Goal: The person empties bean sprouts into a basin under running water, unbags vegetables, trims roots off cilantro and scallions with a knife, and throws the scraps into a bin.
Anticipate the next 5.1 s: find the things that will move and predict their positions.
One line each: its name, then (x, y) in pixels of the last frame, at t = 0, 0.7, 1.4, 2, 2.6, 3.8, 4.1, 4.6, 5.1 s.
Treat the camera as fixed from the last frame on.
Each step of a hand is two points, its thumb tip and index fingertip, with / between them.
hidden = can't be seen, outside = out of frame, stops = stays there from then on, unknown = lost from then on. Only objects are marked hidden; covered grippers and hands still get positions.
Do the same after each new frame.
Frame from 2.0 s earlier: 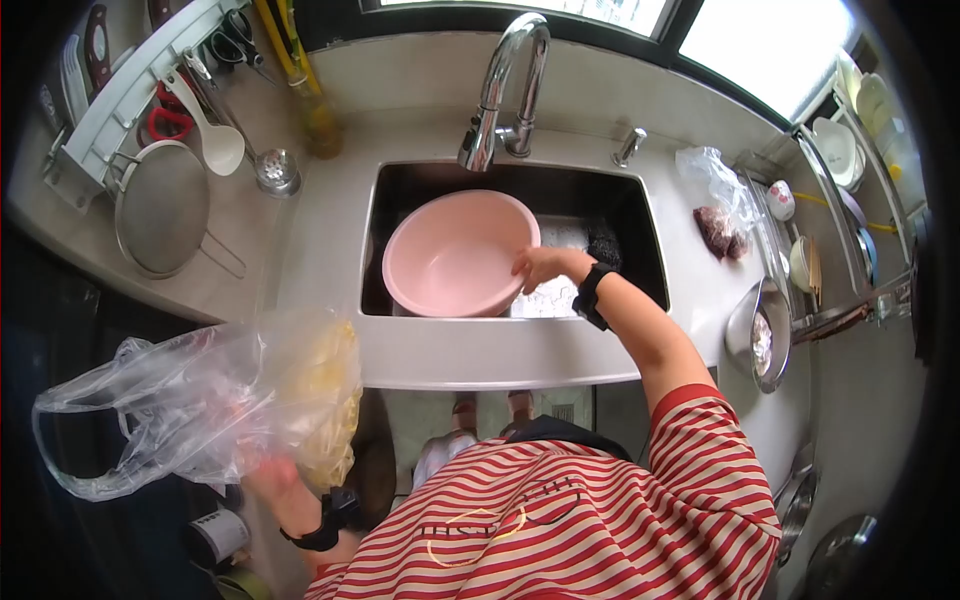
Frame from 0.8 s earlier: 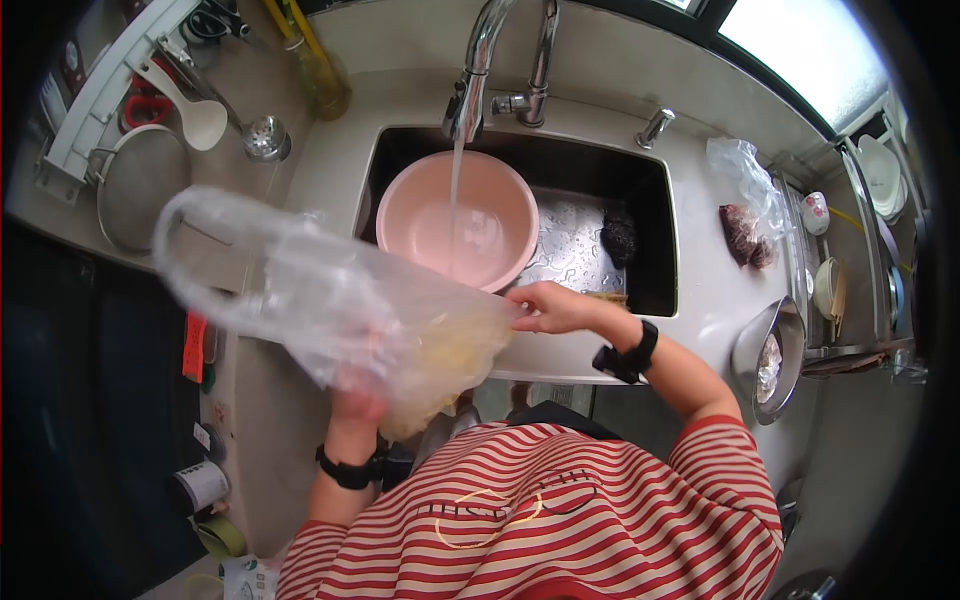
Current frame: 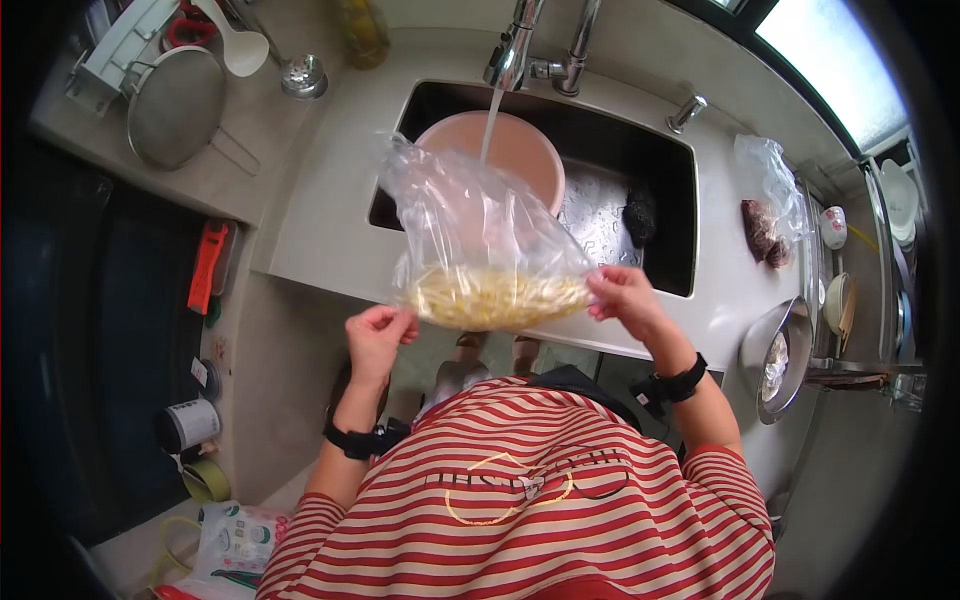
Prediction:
clear plastic bag: (483, 247) (496, 171) (495, 122) (497, 131) (496, 143) (368, 284) (376, 288) (361, 304) (351, 300)
bean sprouts: (492, 297) (487, 196) (484, 213) stops
left hand: (411, 303)/(411, 310) (388, 132)/(379, 144) (335, 92)/(332, 113) (358, 90)/(339, 118) (324, 89)/(311, 124) (321, 217)/(282, 199) (343, 202)/(325, 206) (283, 274)/(293, 274) (248, 286)/(282, 276)
right hand: (589, 272)/(585, 281) (616, 114)/(621, 114) (637, 80)/(626, 82) (643, 87)/(633, 88) (650, 98)/(639, 98) (428, 275)/(424, 271) (411, 296)/(410, 286) (362, 276)/(340, 270) (367, 273)/(345, 260)

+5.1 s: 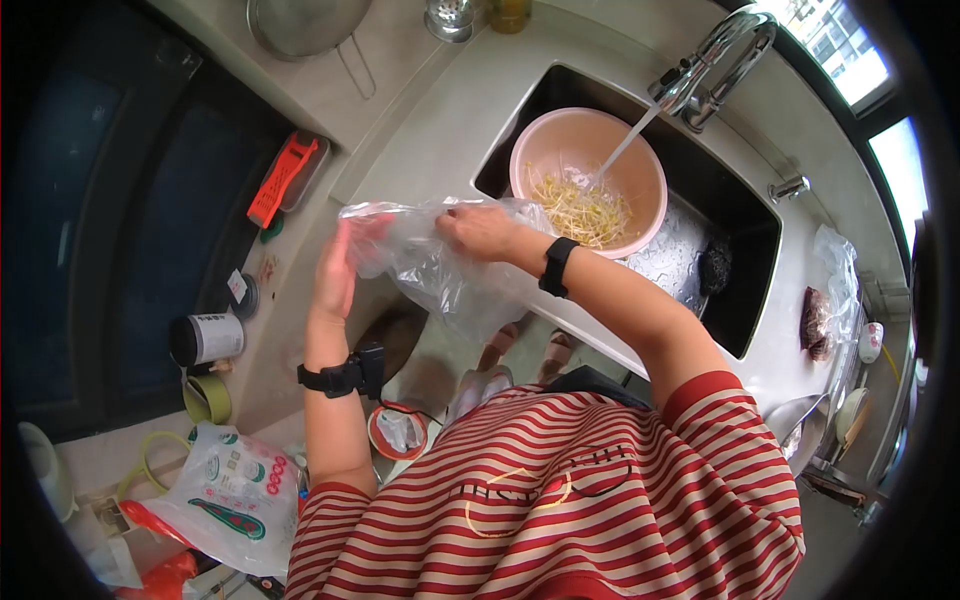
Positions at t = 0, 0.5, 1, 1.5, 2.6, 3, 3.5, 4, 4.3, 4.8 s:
clear plastic bag: (447, 262) (461, 264) (468, 253) (470, 260) (485, 252) (438, 271) (386, 319) (276, 438) (471, 441) (295, 580)
left hand: (343, 215)/(384, 215) (331, 205)/(381, 188) (414, 181)/(419, 172) (417, 233)/(416, 209) (426, 224)/(429, 195) (366, 266)/(364, 232) (360, 316)/(353, 289) (276, 454)/(252, 455) (440, 458)/(440, 461) (233, 542)/(207, 544)
right hand: (465, 238)/(444, 218) (504, 226)/(506, 205) (511, 217)/(516, 210) (507, 223)/(507, 222) (528, 204)/(520, 200) (613, 175)/(618, 165) (374, 299)/(355, 274) (318, 429)/(293, 433) (457, 404)/(455, 396) (192, 570)/(200, 560)

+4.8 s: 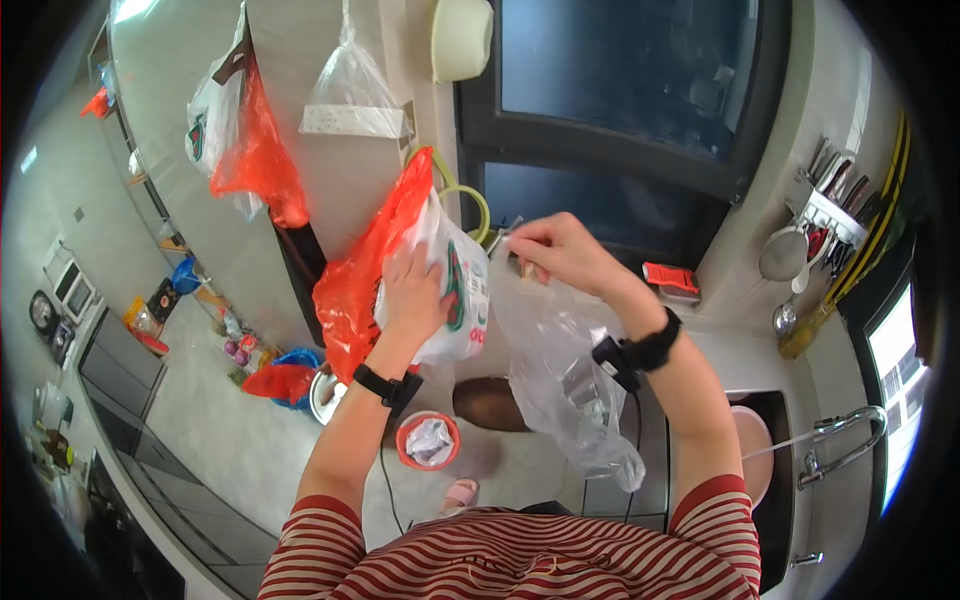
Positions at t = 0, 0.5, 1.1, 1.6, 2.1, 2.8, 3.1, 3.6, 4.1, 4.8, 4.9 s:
clear plastic bag: (562, 367) (493, 284) (492, 281) (488, 279) (500, 281) (500, 288) (472, 251) (434, 132) (432, 130) (438, 142) (434, 140)
left hand: (449, 292)/(443, 259) (417, 250)/(426, 221) (413, 247)/(416, 215) (414, 255)/(417, 217) (408, 250)/(413, 225) (409, 221)/(404, 209) (399, 176)/(392, 133) (362, 103)/(334, 62) (351, 95)/(319, 58) (371, 107)/(346, 64) (368, 111)/(343, 66)
right hand: (514, 244)/(516, 257) (424, 137)/(425, 133) (429, 153)/(425, 147) (427, 133)/(429, 135) (442, 142)/(444, 141) (458, 146)/(459, 145) (408, 77)/(410, 71) outside outside outside outside

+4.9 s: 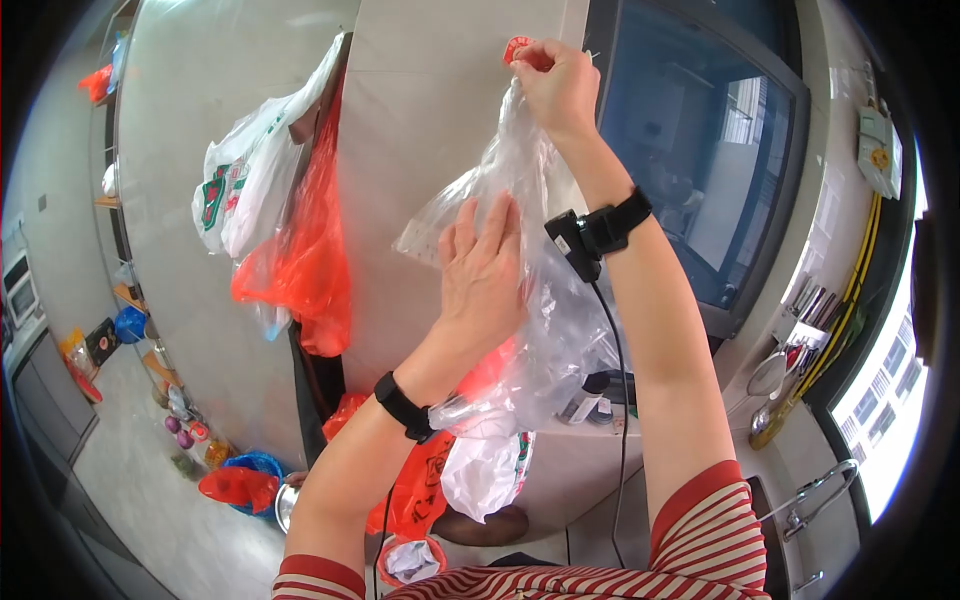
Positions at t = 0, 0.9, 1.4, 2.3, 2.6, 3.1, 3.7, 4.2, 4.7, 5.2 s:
clear plastic bag: (540, 300) (480, 346) stops
left hand: (519, 269)/(509, 204) (476, 379)/(481, 344) (587, 546)/(603, 526) (719, 568)/(725, 563) (732, 583)/(737, 585) unknown
right hand: (518, 59)/(526, 55) (582, 326)/(578, 286) (768, 492)/(774, 480) outside unknown

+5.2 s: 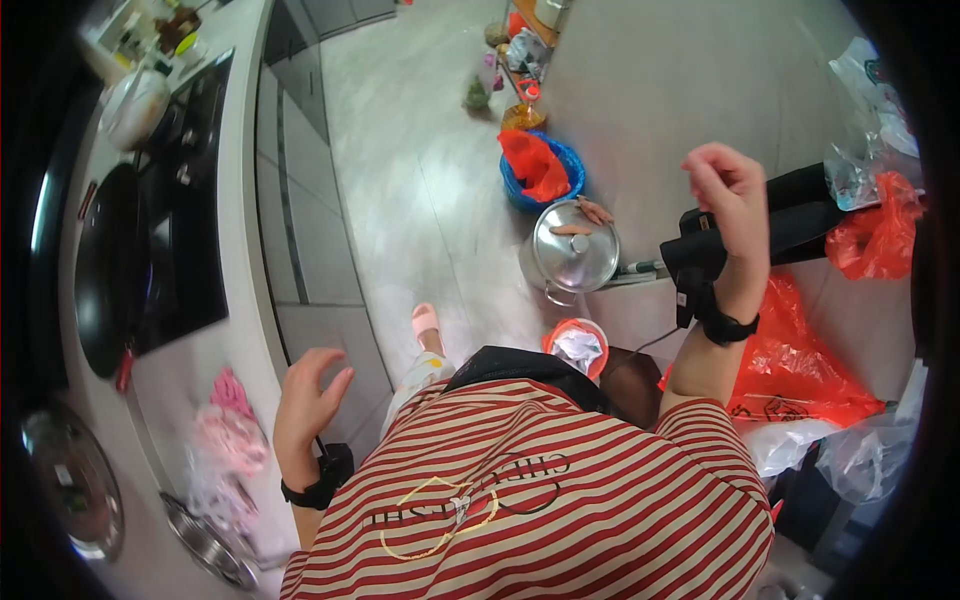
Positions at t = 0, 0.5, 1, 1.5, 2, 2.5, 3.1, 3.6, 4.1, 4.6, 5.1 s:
clear plastic vegetable bag: (478, 94) (478, 94) (478, 94) (478, 94) (478, 94) (468, 88) (485, 66) (540, 243) (527, 353) (520, 496) (571, 554)
green cucumber: hidden hidden hidden hidden hidden hidden outside (661, 187) (570, 346) (521, 525) (578, 591)
bunch of carrot, scallions and cilantro: hidden hidden hidden hidden hidden hidden outside (711, 146) (750, 449) outside outside
left hand: (349, 369)/(339, 354) (411, 171)/(411, 172) (465, 114)/(463, 113) (441, 47)/(437, 47) (458, 28)/(461, 29) (476, 26)/(477, 26) outside (670, 1)/(715, 109) (824, 305)/(770, 446) outside outside
right hand: (692, 161)/(688, 173) (601, 173)/(602, 176) (561, 144)/(562, 146) (513, 37)/(514, 41) (510, 74)/(514, 79) (504, 50)/(509, 55) (521, 32)/(535, 37) (604, 205)/(622, 214) (583, 370)/(579, 371) (540, 550)/(560, 562) outside

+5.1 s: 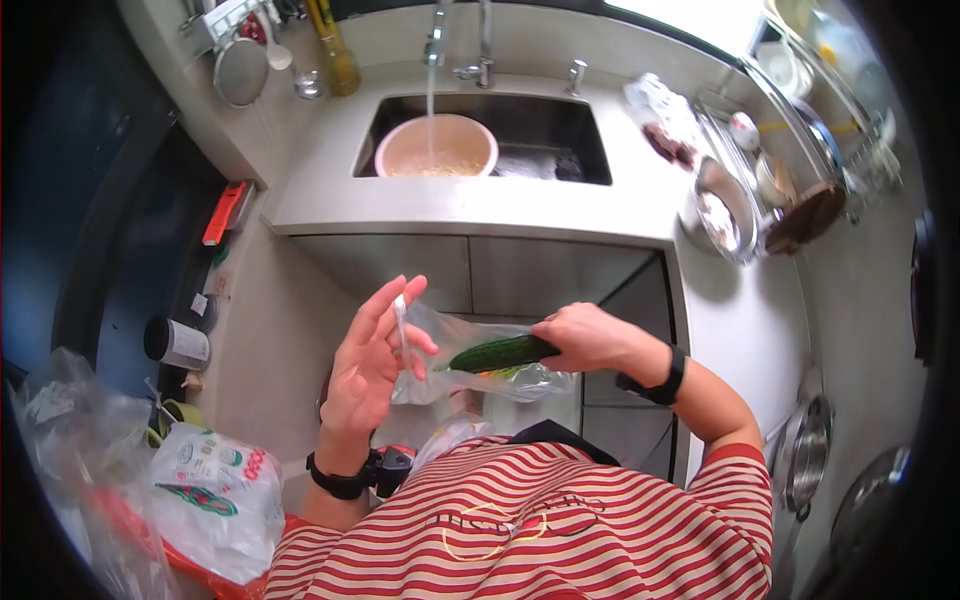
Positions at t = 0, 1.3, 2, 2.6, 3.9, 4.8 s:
clear plastic vegetable bag: (487, 360) (394, 386) (375, 397) (354, 347) (367, 298) (363, 299)
green cucumber: (506, 352) (304, 165) stops
bunch of carrot, scallions and cilantro: (506, 372) (251, 257) (389, 379) (329, 302) (325, 150) (301, 148)
left hand: (361, 375)/(401, 274) (212, 379)/(232, 318) (198, 434)/(191, 315) (215, 321)/(193, 314) (293, 324)/(299, 325) (277, 316)/(292, 298)
right hand: (554, 350)/(551, 334) (375, 353)/(377, 358) (372, 380)/(358, 378) (342, 302)/(335, 300) (316, 117)/(322, 122) (382, 205)/(368, 198)

